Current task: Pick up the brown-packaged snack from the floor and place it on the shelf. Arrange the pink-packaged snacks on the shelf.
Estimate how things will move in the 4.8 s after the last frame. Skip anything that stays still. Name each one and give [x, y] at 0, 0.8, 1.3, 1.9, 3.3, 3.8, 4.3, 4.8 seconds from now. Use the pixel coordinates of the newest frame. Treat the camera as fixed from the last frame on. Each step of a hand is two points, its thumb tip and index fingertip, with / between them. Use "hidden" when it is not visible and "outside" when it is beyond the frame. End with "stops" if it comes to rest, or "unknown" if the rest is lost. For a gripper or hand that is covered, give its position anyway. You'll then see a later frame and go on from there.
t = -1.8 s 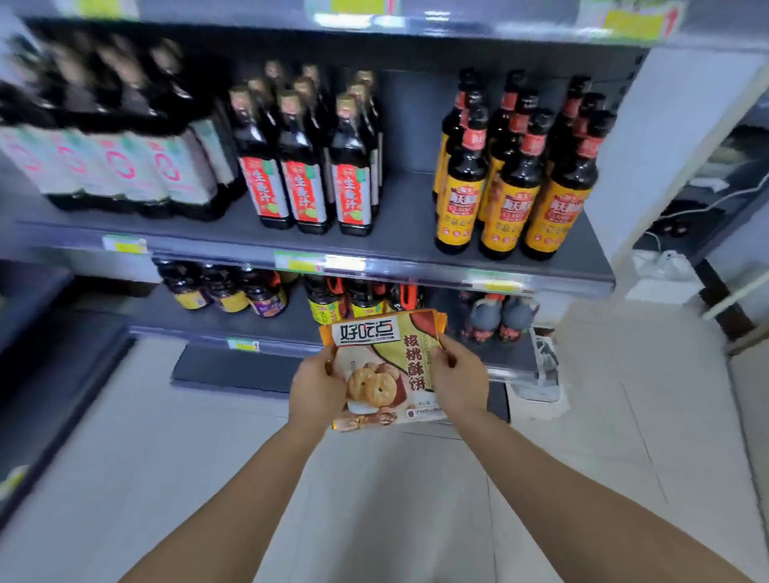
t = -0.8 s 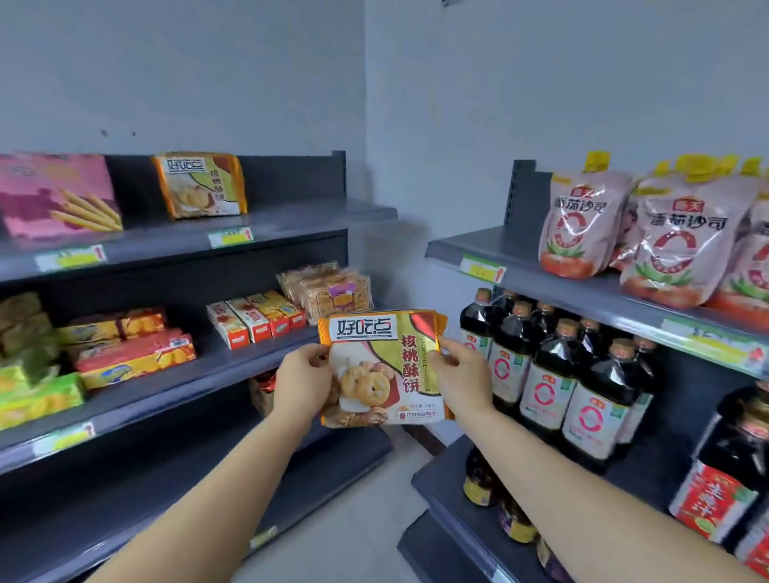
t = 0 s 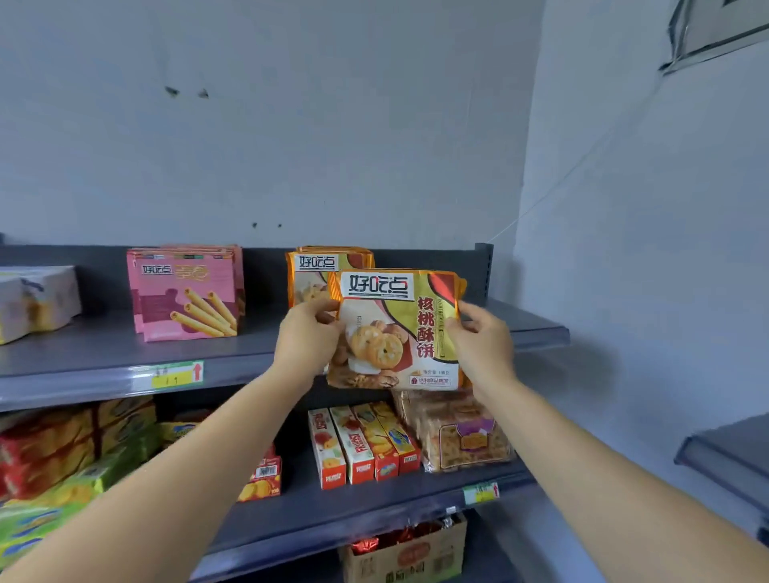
brown walnut cookie packet: [394, 329] [349, 290] [346, 291] [343, 293] [340, 299] [340, 293] stops
left hand: [337, 316]/[339, 298] [313, 289]/[307, 272] [327, 282]/[277, 274] [279, 248]/[311, 268] [282, 252]/[314, 270] [288, 247]/[325, 264] [289, 246]/[312, 267] [215, 192]/[219, 218]
right hand: [449, 316]/[444, 301] [382, 288]/[379, 278] [374, 261]/[368, 277] [396, 252]/[364, 270] [383, 252]/[354, 270] [382, 248]/[349, 270] [384, 235]/[372, 252] [295, 212]/[300, 210]

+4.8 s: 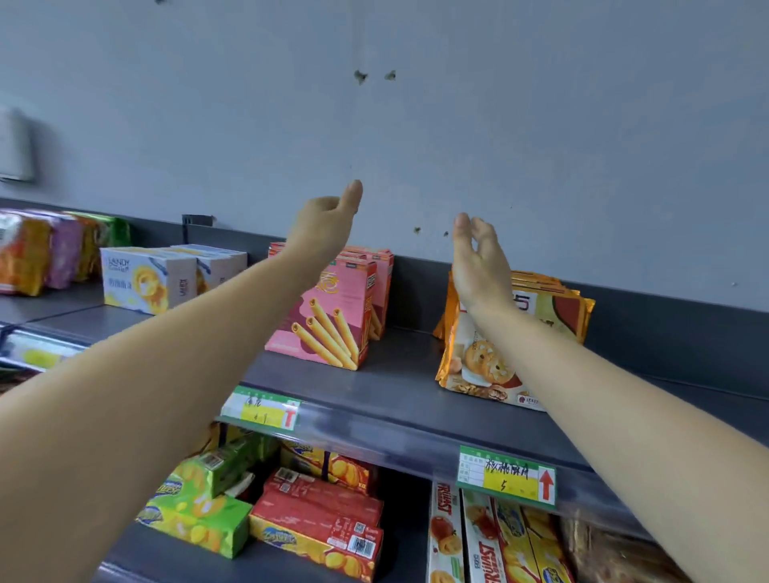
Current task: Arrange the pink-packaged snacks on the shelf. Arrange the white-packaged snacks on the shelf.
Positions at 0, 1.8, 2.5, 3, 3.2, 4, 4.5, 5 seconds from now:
row of pink egg roll boxes: [327, 309] hidden [354, 324] [370, 324] [364, 296] stops

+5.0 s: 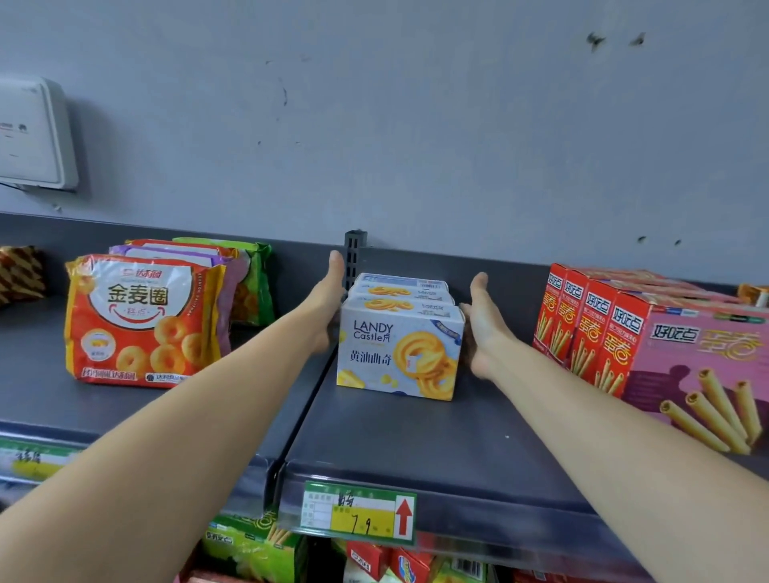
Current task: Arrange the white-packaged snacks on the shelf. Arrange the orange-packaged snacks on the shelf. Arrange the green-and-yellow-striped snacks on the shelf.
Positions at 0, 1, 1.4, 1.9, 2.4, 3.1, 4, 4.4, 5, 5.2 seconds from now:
row of orange and colored ring snack bags: [144, 319] [144, 319] [144, 319] [153, 318] [156, 320] [196, 324] [211, 324] [220, 323] [253, 316] [253, 316]
left hand: [339, 244]/[366, 299] [269, 161]/[277, 204] [20, 176]/[61, 208] [60, 246]/[141, 287] [44, 237]/[119, 287] [90, 230]/[155, 275] [73, 227]/[146, 273] [70, 222]/[141, 270] outside/[2, 223] outside
right hand: [480, 270]/[431, 310] [374, 195]/[374, 200] [251, 235]/[263, 248] [227, 255]/[175, 284] [250, 255]/[204, 285] [264, 243]/[230, 275] [239, 247]/[197, 281] [232, 243]/[189, 274] [103, 157]/[130, 183] [36, 155]/[65, 189]

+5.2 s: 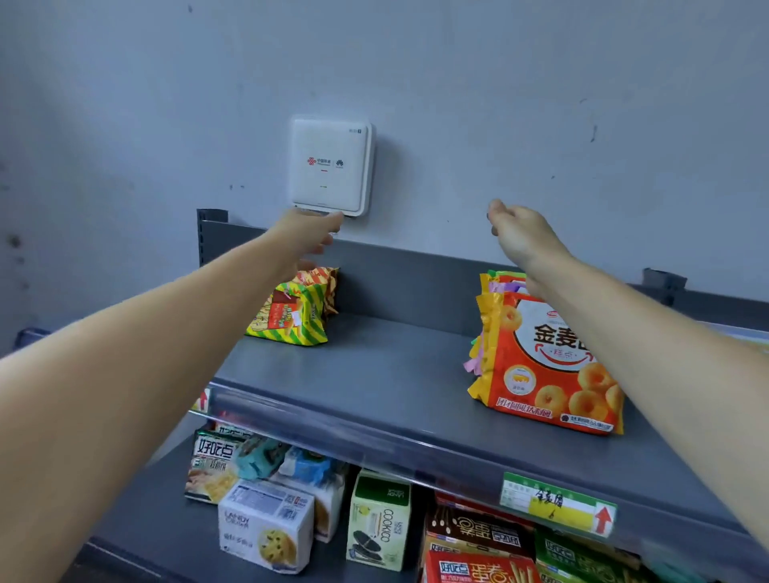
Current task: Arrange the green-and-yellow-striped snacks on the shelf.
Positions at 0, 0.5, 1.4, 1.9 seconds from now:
row of green-and-yellow-striped snack packets: [292, 311] [292, 311] [254, 300] [261, 302]
left hand: [342, 214]/[343, 230] [228, 223]/[229, 242] [226, 230]/[234, 264] [217, 227]/[257, 268]
right hand: [495, 202]/[485, 230] [345, 246]/[357, 269] [260, 331]/[305, 280] [321, 244]/[285, 274]

